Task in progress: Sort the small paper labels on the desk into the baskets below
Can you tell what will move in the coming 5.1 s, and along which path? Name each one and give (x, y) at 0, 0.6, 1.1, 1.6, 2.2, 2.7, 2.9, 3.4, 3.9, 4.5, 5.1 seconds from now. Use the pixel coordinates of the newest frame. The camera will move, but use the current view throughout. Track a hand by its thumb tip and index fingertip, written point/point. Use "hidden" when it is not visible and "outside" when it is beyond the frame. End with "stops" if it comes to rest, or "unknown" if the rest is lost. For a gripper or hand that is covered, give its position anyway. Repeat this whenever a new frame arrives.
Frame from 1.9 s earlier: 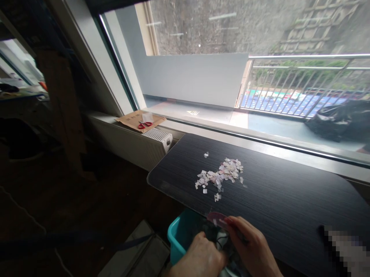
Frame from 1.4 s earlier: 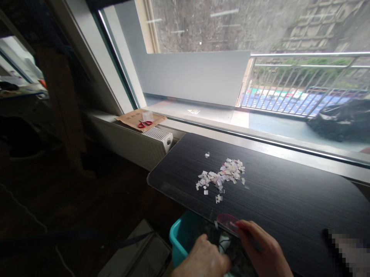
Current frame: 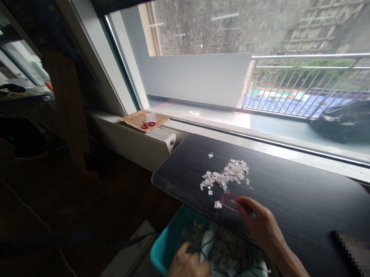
pink plastic protractor: (231, 201) (234, 203) (236, 202) (237, 199) (249, 197) (273, 209) stops
basket with striped cloth lining: (232, 254) (234, 256) (235, 258) (235, 257) (236, 257) (240, 262) (239, 261) stops
white printed paper label: (218, 205) (223, 206) (225, 206) (226, 209) (226, 209) (225, 210) (227, 209) (232, 209) (236, 208) (239, 201) (233, 198)
left hand: (207, 274)/(200, 274) (206, 273)/(202, 273) (206, 273)/(200, 275) (204, 274)/(204, 276) outside outside outside outside outside outside outside
right hand: (240, 205)/(236, 203) (243, 209)/(241, 207) (244, 205)/(241, 205) (243, 204)/(239, 202) (251, 197)/(249, 197) (229, 211)/(220, 204) (228, 207)/(224, 211) (231, 210)/(227, 210) (237, 207)/(235, 209) (242, 197)/(239, 199) (241, 199)/(239, 196)

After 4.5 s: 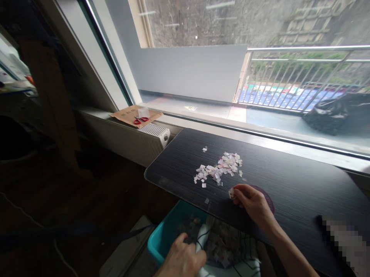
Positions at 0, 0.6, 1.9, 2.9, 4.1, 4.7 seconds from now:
pink plastic protractor: (265, 197) (265, 197) (256, 193) (238, 198) (241, 209) (248, 233)
teal plastic basket: (175, 229) (175, 229) (181, 230) (182, 229) (171, 224) (174, 222)
basket with striped cloth lining: (228, 248) (228, 248) (237, 253) (243, 255) (225, 247) (229, 249)
white printed paper label: (231, 193) (226, 190) (226, 190) (229, 201) (233, 223) hidden
left hand: (197, 268)/(197, 269) (199, 269)/(197, 269) (204, 273)/(204, 271) (209, 273)/(209, 267) (197, 264)/(199, 258) (203, 265)/(203, 256)
right hand: (234, 189)/(231, 191) (233, 191)/(232, 188) (260, 197)/(263, 187) (245, 197)/(235, 195) (248, 212)/(237, 208) (256, 243)/(242, 235)

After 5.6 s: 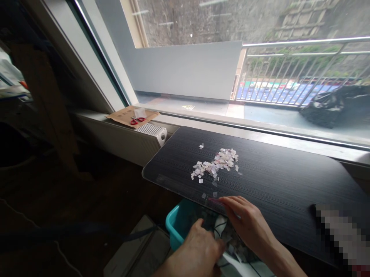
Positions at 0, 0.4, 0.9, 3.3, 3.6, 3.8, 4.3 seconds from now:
pink plastic protractor: (216, 202) (207, 206) (213, 204) (224, 183) (222, 183) (224, 177) (225, 179)
teal plastic basket: (185, 221) (185, 221) (186, 222) hidden (174, 224) stops
basket with striped cloth lining: (238, 251) (233, 252) (235, 251) hidden (229, 235) (230, 235) (232, 238)
small translucent label: (203, 195) (202, 208) hidden hidden hidden hidden hidden
right hand: (229, 205)/(219, 201) (221, 208)/(210, 204) (226, 210)/(216, 205) (233, 189)/(230, 188) (230, 187)/(228, 187) (232, 183)/(230, 183) (232, 184)/(230, 185)

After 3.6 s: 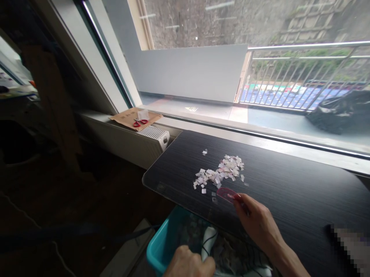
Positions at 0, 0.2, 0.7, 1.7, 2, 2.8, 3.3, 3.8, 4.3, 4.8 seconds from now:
pink plastic protractor: (227, 195) (229, 188) (230, 190) (232, 193) (231, 193) (222, 204) (222, 208) (214, 214) (232, 197) (226, 203)
basket with striped cloth lining: (234, 254) (235, 254) (237, 257) (237, 259) (237, 259) (240, 263) (240, 263) (240, 265) stops
small grey square label: hidden hidden hidden (228, 190) (228, 191) (228, 191) (228, 191) (228, 191) (229, 192) (217, 206)
left hand: outside outside/(203, 274) outside outside/(208, 276) outside/(208, 275) outside outside outside outside outside
right hand: (236, 200)/(234, 199) (238, 196)/(235, 195) (238, 197)/(235, 197) (242, 198)/(235, 196) (236, 195)/(229, 194) (235, 211)/(228, 211) (233, 214)/(228, 218) (226, 219)/(221, 223) (240, 206)/(236, 204) (237, 210)/(232, 211)

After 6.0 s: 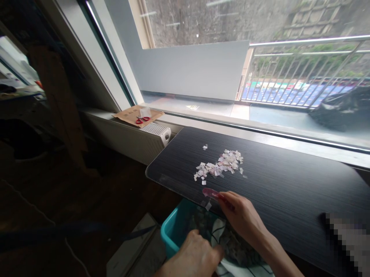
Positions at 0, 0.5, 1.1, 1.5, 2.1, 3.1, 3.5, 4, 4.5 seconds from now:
pink plastic protractor: (212, 193) (215, 193) (220, 201) (230, 182) (221, 176) (218, 194) (217, 197) (214, 191) (213, 209)
left hand: (214, 272)/(214, 263) (216, 275)/(216, 264) (215, 275)/(214, 265) (213, 273)/(213, 266) (210, 264)/(212, 262) (212, 269)/(212, 265) (211, 273)/(211, 267) stops
right hand: (223, 198)/(218, 202) (224, 199)/(220, 204) (231, 207)/(229, 214) (237, 189)/(235, 188) (229, 181)/(226, 183) (228, 196)/(225, 202) (227, 199)/(224, 202) (223, 195)/(220, 199) (225, 211)/(221, 217)

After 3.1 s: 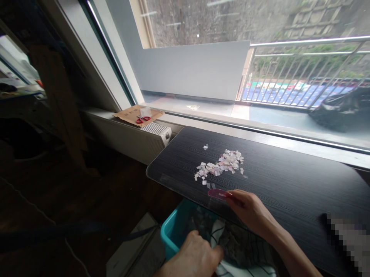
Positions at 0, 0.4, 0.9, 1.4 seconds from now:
pink plastic protractor: (218, 194) (217, 197) (214, 191) (213, 209)
right hand: (228, 196)/(225, 202) (228, 199)/(224, 202) (223, 195)/(221, 199) (225, 211)/(221, 217)

